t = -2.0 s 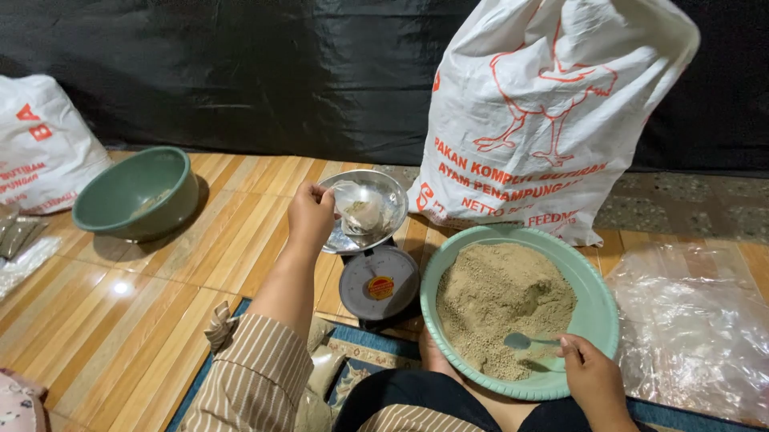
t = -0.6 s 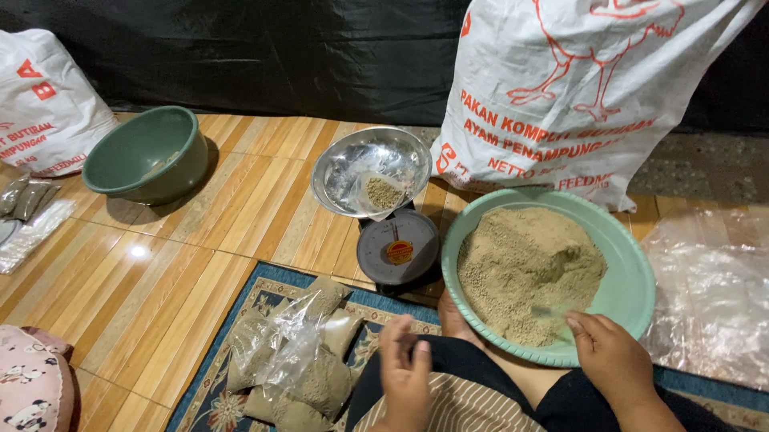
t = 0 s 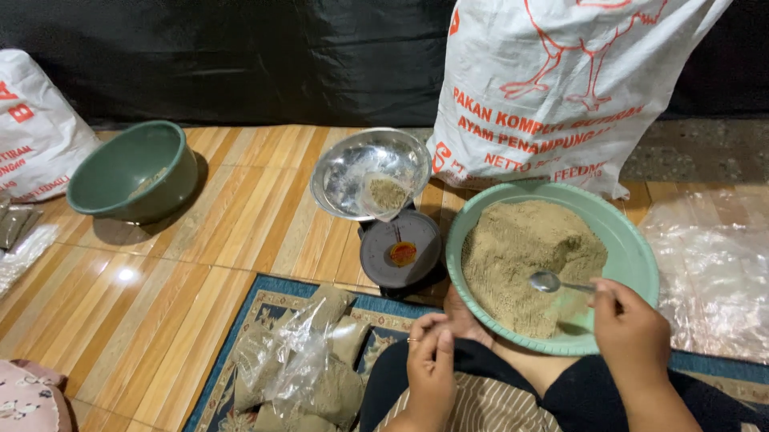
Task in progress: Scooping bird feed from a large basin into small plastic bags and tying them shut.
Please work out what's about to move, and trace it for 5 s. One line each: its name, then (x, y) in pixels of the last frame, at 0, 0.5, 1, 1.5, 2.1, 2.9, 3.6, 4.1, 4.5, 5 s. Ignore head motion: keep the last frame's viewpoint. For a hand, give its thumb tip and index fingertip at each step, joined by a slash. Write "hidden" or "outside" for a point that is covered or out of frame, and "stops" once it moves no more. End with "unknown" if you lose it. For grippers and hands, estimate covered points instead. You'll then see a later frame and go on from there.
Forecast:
metal spoon: (564, 284) (526, 237) (402, 153) (389, 158) (387, 163) (401, 160) (413, 165) (498, 188) (579, 312) (560, 329)
left hand: (448, 336)/(458, 334) (369, 237)/(369, 237) (372, 227)/(380, 234) (384, 227)/(389, 234) (383, 226)/(386, 227) (385, 226)/(389, 228) (363, 234)/(369, 228) (349, 239)/(346, 228) (341, 243)/(335, 235) (341, 237)/(333, 232)
right hand: (605, 293)/(599, 285) (603, 273)/(584, 267) (441, 238)/(433, 221) (423, 232)/(419, 213) (432, 222)/(426, 210) (473, 215)/(460, 209) (503, 227)/(488, 223) (606, 261)/(591, 255) (615, 359)/(610, 337) (614, 350)/(618, 339)

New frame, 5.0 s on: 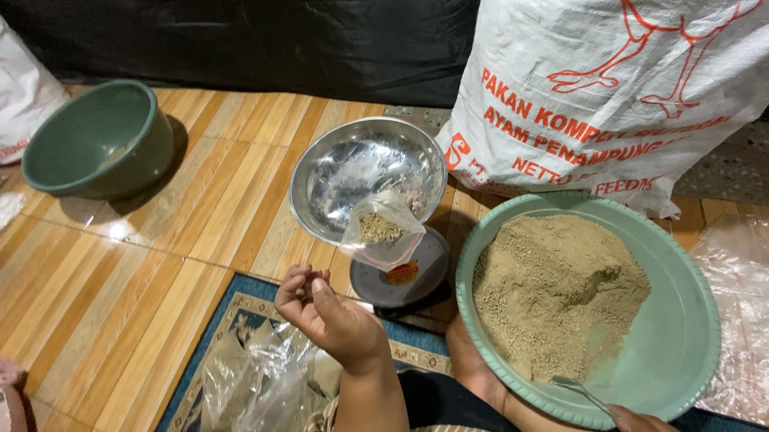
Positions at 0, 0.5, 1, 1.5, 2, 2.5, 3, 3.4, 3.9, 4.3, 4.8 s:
small clear plastic bag of feed: (381, 230) (381, 230) (403, 243) outside outside outside outside outside outside outside outside
metal spoon: (585, 394) (576, 388) outside outside stops
left hand: (315, 283)/(305, 276) (335, 294)/(338, 269) (356, 204)/(364, 207) outside outside/(553, 428) outside outside outside outside outside outside
right hand: (636, 400)/(641, 386) (589, 413)/(579, 398) outside/(585, 413) outside outside outside outside outside outside outside outside

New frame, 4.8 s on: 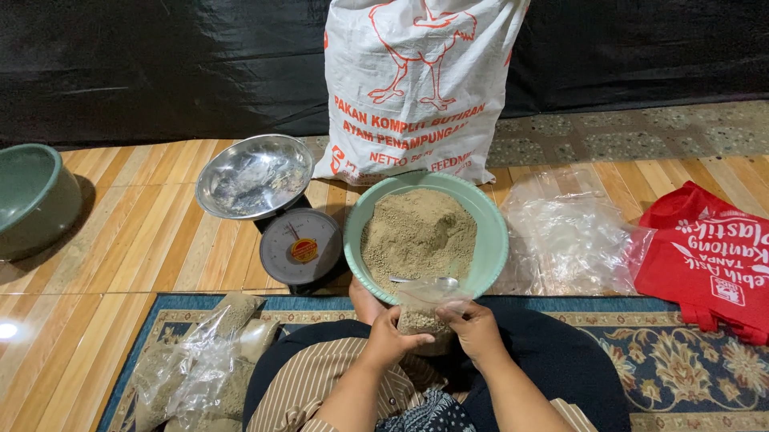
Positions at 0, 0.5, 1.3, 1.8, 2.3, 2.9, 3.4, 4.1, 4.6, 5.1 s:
small clear plastic bag of feed: (428, 319) (432, 327) (424, 333) (422, 334) (439, 325) (419, 312) (419, 327) (430, 336) (429, 335) (434, 351)
left hand: (430, 341)/(418, 314) (421, 320)/(417, 311) (401, 313)/(404, 309) (413, 325)/(408, 306) (441, 363)/(434, 329) (424, 332)/(410, 320) (414, 328)/(409, 322) (408, 312)/(409, 306) (407, 321)/(405, 319) (397, 346)/(390, 341)
right hand: (440, 314)/(440, 315) (449, 304)/(444, 305) (443, 322)/(450, 322) (444, 325)/(435, 322) (488, 302)/(473, 263) (427, 342)/(434, 319) (426, 332)/(433, 312) (448, 321)/(446, 316) (460, 323)/(465, 322) (461, 336)/(468, 339)

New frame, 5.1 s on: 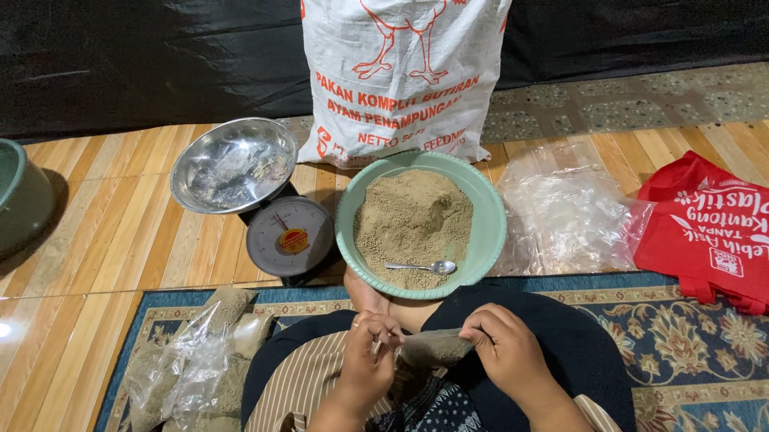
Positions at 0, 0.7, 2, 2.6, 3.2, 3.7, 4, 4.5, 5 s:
small clear plastic bag of feed: (433, 348) (416, 355) (420, 357) (427, 355) (426, 348) stops
left hand: (393, 344)/(386, 341) (408, 341)/(393, 349) (417, 349)/(402, 337) (416, 345)/(398, 335) (409, 342)/(396, 322) (407, 342)/(390, 323) stops
right hand: (461, 331)/(468, 334) (422, 349)/(425, 343) (433, 347)/(434, 346) (439, 339)/(441, 345) (451, 339)/(454, 338) (466, 326)/(468, 329) (454, 326)/(462, 327) (450, 328)/(458, 330) (448, 329)/(456, 333)

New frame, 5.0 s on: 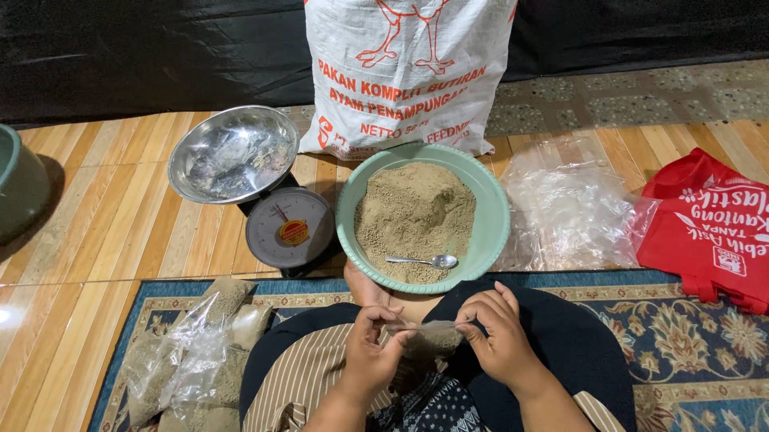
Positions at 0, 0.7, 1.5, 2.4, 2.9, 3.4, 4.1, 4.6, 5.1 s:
small clear plastic bag of feed: (428, 341) (429, 343) (425, 341) (427, 346) (427, 351) (409, 346) (189, 351) (152, 286) (186, 304)
left hand: (410, 336)/(394, 317) (410, 338)/(394, 319) (412, 335)/(396, 318) (423, 343)/(408, 309) (420, 344)/(411, 307) (374, 353)/(370, 337) (152, 348)/(152, 336) (136, 294)/(140, 288) (176, 342)/(175, 335)
right hand: (455, 325)/(462, 328) (449, 333)/(457, 333) (446, 337)/(452, 334) (444, 340)/(447, 338) (442, 343)/(443, 343) (447, 344)/(452, 340) (381, 335)/(372, 338) (380, 281)/(387, 290) (377, 295)/(384, 305)

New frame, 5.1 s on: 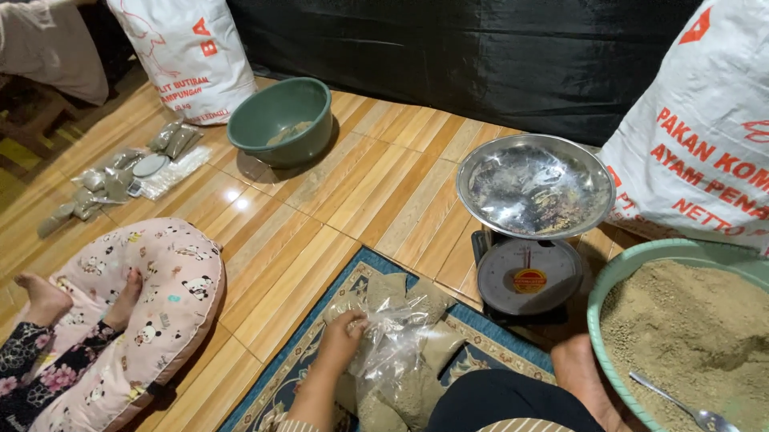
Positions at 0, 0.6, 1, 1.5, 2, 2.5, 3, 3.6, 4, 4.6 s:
small empty clear plastic bag: hidden hidden hidden hidden hidden hidden outside outside (766, 413) (688, 337)
left hand: (364, 326)/(365, 318) (471, 334)/(488, 308) (753, 384)/(743, 344) (647, 378)/(636, 327) (636, 381)/(628, 354) (631, 380)/(631, 361) (641, 379)/(640, 365) (662, 359)/(673, 370) (700, 399)/(702, 399) (688, 382)/(667, 380)
right hand: (583, 395)/(585, 410) outside outside outside outside outside outside outside outside (739, 386)/(732, 378)

